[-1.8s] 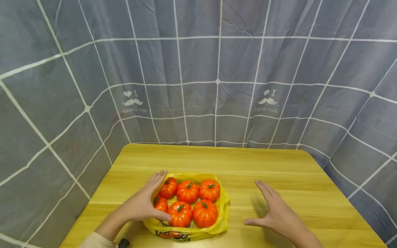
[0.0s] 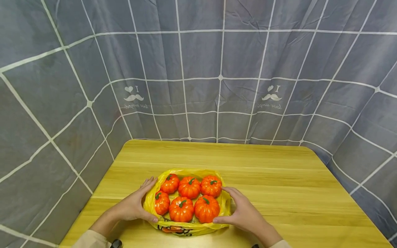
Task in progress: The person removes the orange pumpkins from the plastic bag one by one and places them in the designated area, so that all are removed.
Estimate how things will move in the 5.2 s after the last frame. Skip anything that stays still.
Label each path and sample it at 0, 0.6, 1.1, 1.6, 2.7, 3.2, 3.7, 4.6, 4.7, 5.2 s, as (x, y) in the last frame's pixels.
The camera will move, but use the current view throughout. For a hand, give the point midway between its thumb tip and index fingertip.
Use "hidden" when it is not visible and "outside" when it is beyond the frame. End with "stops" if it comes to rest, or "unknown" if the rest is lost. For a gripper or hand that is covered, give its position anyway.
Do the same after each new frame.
orange pumpkin: (207, 209) (207, 209) (207, 209) (207, 209) (228, 192) (250, 189) (270, 189) (293, 193) stops
right hand: (215, 204) (208, 207) (206, 209) (205, 209) (227, 193) (250, 188) (271, 189) (295, 191) stops

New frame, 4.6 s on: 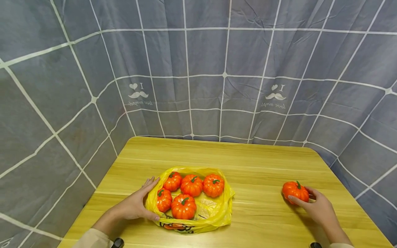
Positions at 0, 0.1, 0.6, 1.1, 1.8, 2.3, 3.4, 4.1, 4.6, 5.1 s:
right hand: (297, 192) (297, 193) (298, 194) (295, 184) (273, 179) (251, 182) (218, 185) (212, 185) (212, 187) (211, 188)

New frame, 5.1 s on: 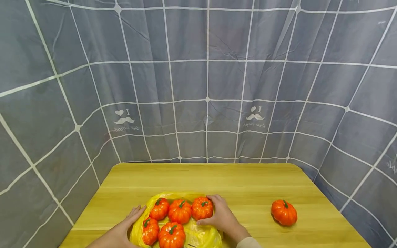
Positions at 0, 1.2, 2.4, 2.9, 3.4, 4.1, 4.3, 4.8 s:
orange pumpkin: (202, 209) (231, 200) (256, 210) (257, 210) (260, 210) stops
right hand: (199, 210) (228, 200) (254, 213) (255, 211) (254, 204) (236, 198) (226, 199) (204, 203)

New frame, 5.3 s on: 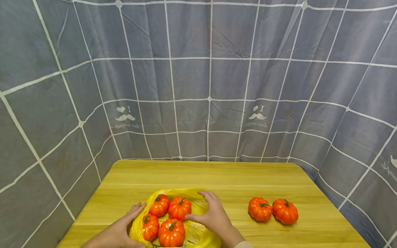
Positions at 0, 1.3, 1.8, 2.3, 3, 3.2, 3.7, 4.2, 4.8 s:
orange pumpkin: (180, 209) (180, 209) (179, 208) (179, 209) (183, 208) (184, 207) (194, 202) (208, 201) (225, 201)
right hand: (190, 204) (180, 208) (179, 208) (179, 208) (181, 207) (182, 206) (193, 201) (208, 200) (224, 200)

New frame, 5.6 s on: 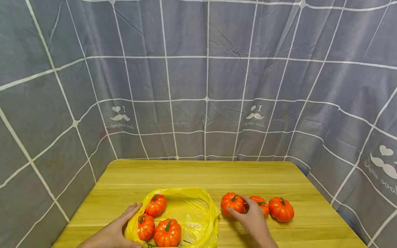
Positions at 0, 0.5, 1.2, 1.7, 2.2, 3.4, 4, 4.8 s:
orange pumpkin: (167, 233) (167, 233) (167, 233) (167, 233) (167, 233) (168, 233) (166, 234) (182, 223)
right hand: (232, 203) (234, 206) (235, 205) (213, 206) (194, 215) (166, 234) (164, 235) (180, 222)

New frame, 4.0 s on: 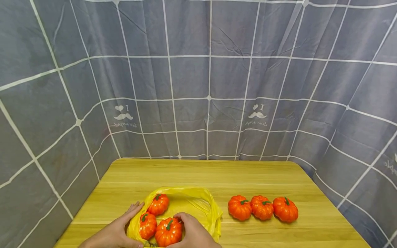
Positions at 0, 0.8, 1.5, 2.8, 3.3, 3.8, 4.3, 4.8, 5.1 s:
orange pumpkin: (169, 232) (185, 221) (223, 221) hidden hidden (289, 236) stops
right hand: (166, 234) (182, 221) (220, 221) unknown

